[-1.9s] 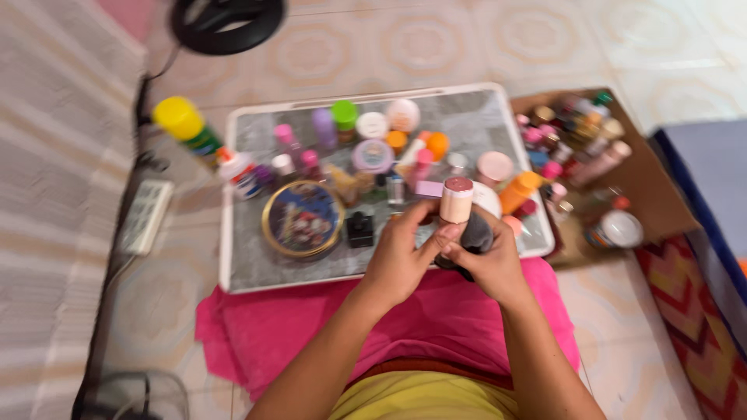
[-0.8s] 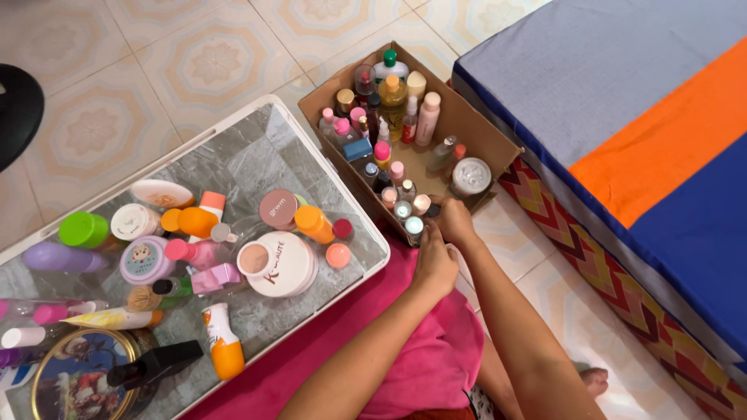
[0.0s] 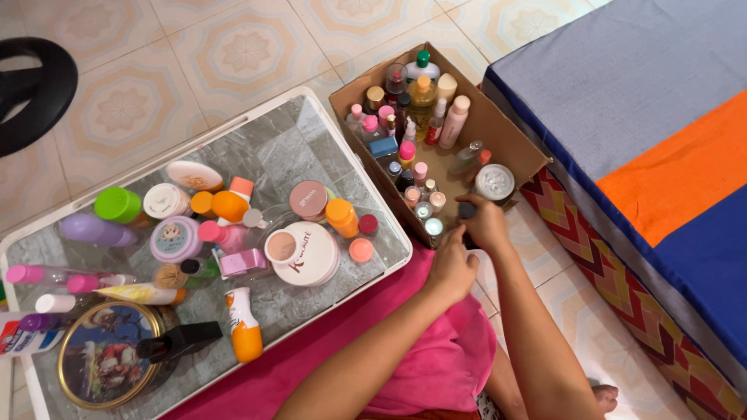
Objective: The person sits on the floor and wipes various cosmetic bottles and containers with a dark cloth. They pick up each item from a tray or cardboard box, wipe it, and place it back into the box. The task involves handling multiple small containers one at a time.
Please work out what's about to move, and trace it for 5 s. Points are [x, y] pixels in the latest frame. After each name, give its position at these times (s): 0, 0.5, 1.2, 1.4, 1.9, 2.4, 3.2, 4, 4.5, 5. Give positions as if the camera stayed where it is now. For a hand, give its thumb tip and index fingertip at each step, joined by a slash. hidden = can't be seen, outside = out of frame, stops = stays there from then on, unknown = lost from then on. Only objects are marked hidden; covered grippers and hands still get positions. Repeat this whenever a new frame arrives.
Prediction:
dark grey cloth with yellow patch: [466, 211] [450, 231] [291, 335] [156, 382] outside outside outside outside [150, 359] [239, 312]
orange bottle: [342, 217] [342, 217] [304, 270] [281, 315] [288, 372] [243, 295] [239, 287] [238, 296] [290, 315] [285, 340]
left hand: [475, 254]/[461, 224] [422, 271]/[433, 250] [244, 355]/[235, 295] [212, 391]/[216, 335] [209, 398]/[233, 364] [166, 389]/[195, 347] [136, 369]/[180, 333] [139, 351]/[183, 339] [200, 335]/[237, 318] [190, 382]/[224, 356]
right hand: [456, 219]/[460, 198] [428, 229]/[427, 211] [255, 336]/[266, 285] [156, 409]/[155, 349] outside outside outside outside [155, 375]/[131, 328] [232, 312]/[238, 291]

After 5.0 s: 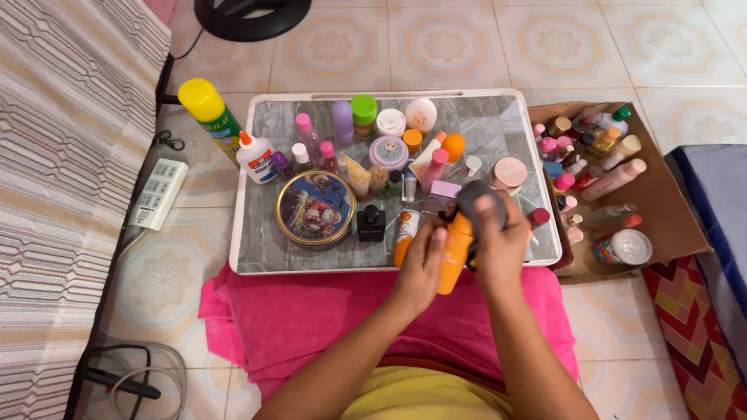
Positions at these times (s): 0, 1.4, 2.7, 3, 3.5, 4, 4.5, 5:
dark grey cloth with yellow patch: [481, 207] [455, 253] [448, 265] [439, 265] [486, 261] [630, 283] [626, 271] [623, 262]
orange bottle: [454, 254] [452, 221] [439, 230] [433, 231] [488, 226] [637, 259] [610, 258] [590, 257]
left hand: [444, 231]/[455, 231] [438, 218]/[445, 193] [438, 223]/[443, 201] [457, 224]/[456, 197] [503, 225]/[491, 200] [622, 247]/[641, 225] [611, 232]/[611, 230] [629, 241]/[641, 234]
right hand: [487, 202]/[481, 194] [440, 243]/[453, 217] [430, 256]/[443, 225] [427, 255]/[436, 228] [469, 250]/[485, 223] [612, 268]/[641, 248] [584, 252]/[589, 246] [614, 252]/[626, 241]

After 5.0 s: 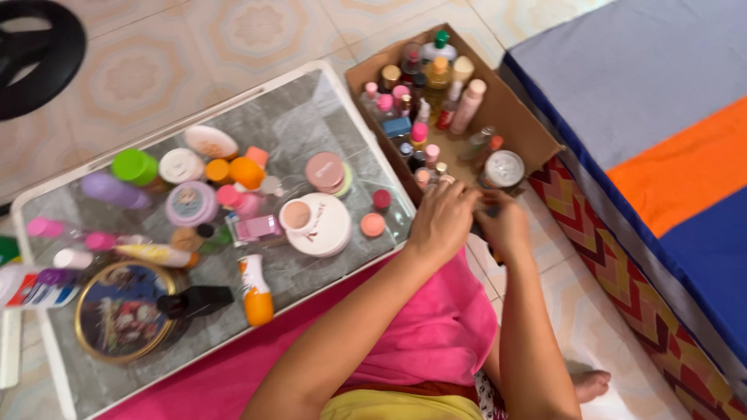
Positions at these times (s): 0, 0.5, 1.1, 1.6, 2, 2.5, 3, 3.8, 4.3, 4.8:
dark grey cloth with yellow patch: [488, 216] [322, 284] [18, 398] [78, 359] [139, 309] [127, 351] [135, 312] [120, 328] outside [116, 311]
black perfume bottle: [203, 301] [203, 301] [207, 308] [211, 314] [220, 296] [227, 308] [262, 312] [246, 309] [237, 278] [242, 283]
small black perfume cap: [170, 304] [170, 304] hidden hidden hidden hidden hidden hidden [165, 267] [149, 270]
left hand: [469, 208]/[477, 195] [261, 301]/[267, 286] outside [118, 395]/[54, 360] [143, 368]/[107, 350] [109, 356]/[129, 329] [144, 346]/[173, 316] [124, 351]/[163, 342] [117, 320]/[166, 302] [125, 332]/[180, 297]
right hand: [475, 209]/[484, 192] [313, 260]/[293, 256] outside [22, 343]/[39, 325] [104, 261]/[114, 268] [112, 366]/[131, 299] [116, 316]/[123, 281] [99, 339]/[107, 291] outside/[136, 351] [97, 317]/[110, 272]

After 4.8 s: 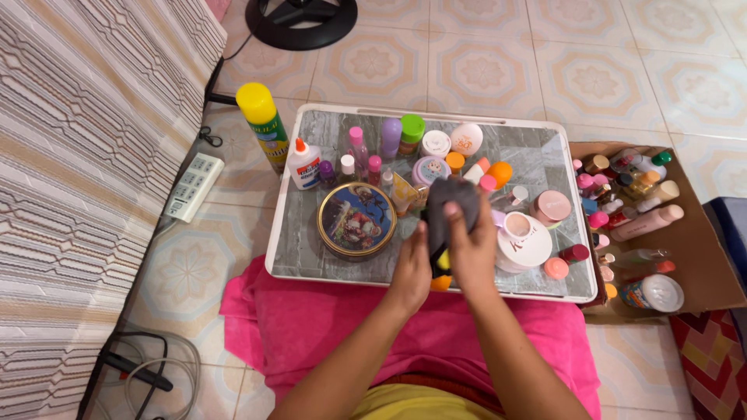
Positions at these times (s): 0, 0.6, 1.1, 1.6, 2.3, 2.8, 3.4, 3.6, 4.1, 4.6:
dark grey cloth with yellow patch: [451, 210] [433, 277] [455, 236] [465, 235] [456, 290] [461, 293] [462, 293] [461, 294] [460, 293] [613, 307]
black perfume bottle: [435, 245] [428, 230] [431, 256] [433, 259] [434, 256] [440, 262] [440, 262] [437, 265] [435, 265] [591, 279]
small black perfume cap: [433, 197] [425, 192] hidden hidden [435, 224] [396, 197] [400, 207] [428, 224] [435, 227] [613, 271]
left hand: [420, 228]/[448, 226] [401, 216]/[439, 213] [424, 236]/[441, 249] [442, 254]/[444, 243] [442, 233]/[449, 230] [385, 197]/[394, 183] [385, 211]/[402, 203] [417, 219]/[420, 209] [445, 240]/[439, 221] [603, 296]/[620, 257]
right hand: [448, 207]/[456, 184] [436, 281]/[439, 243] [446, 234]/[451, 203] [460, 223]/[461, 200] [430, 269]/[437, 256] [435, 273]/[443, 261] [434, 274]/[440, 260] [431, 276]/[438, 261] [431, 274]/[441, 259] [581, 297]/[604, 275]

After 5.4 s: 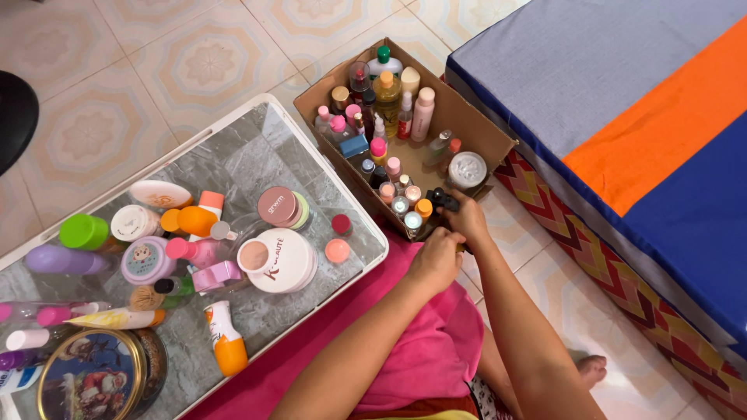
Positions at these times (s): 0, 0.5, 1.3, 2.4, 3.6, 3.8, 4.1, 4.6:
dark grey cloth with yellow patch: [451, 205] [477, 209] [170, 250] outside outside outside outside outside
white roll-on deodorant bottle: hidden hidden hidden [91, 415] [132, 388] [142, 388] [129, 398] [107, 415]
round orange deodorant cap: [196, 220] [196, 220] [189, 227] [146, 337] [163, 314] [186, 312] [165, 316] [127, 322]
left hand: [460, 256]/[462, 240] [455, 245]/[463, 234] [40, 331]/[48, 317] outside/[101, 403] [90, 396]/[154, 368] [145, 413]/[145, 384] outside/[138, 396] [71, 415]/[88, 383]
right hand: [439, 210]/[446, 190] [463, 205]/[466, 195] [154, 271]/[137, 243] outside outside outside/[78, 377] outside/[14, 376] outside

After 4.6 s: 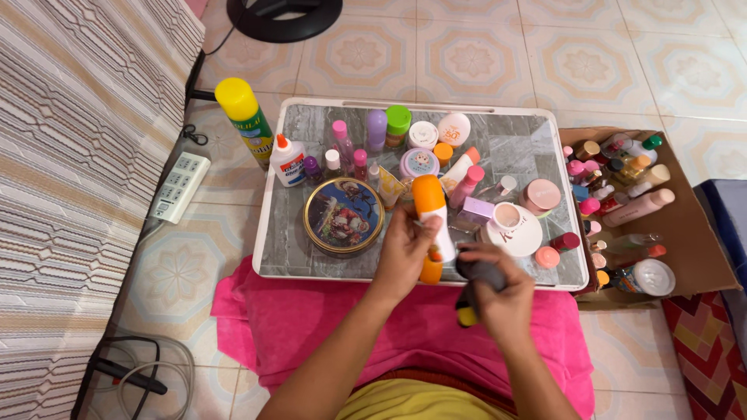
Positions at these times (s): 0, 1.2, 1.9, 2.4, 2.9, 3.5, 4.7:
dark grey cloth with yellow patch: [479, 280] [470, 268] [467, 264] [477, 284] [467, 273] [482, 270] [668, 349]
white roll-on deodorant bottle: [439, 237] [452, 244] [449, 248] [470, 239] [445, 247] [466, 253] [661, 317]
round orange deodorant cap: [427, 194] [451, 221] [444, 219] [420, 205] [435, 212] [467, 226] [703, 293]
left hand: [436, 222]/[429, 212] [457, 232]/[461, 192] [464, 235]/[443, 205] [396, 199]/[421, 202] [450, 219]/[439, 196] [486, 247]/[473, 206] [711, 300]/[709, 286]
right hand: [472, 280]/[461, 249] [443, 263]/[453, 243] [439, 264]/[452, 244] [461, 257]/[461, 237] [439, 271]/[446, 252] [457, 267]/[471, 244] [648, 326]/[642, 311]

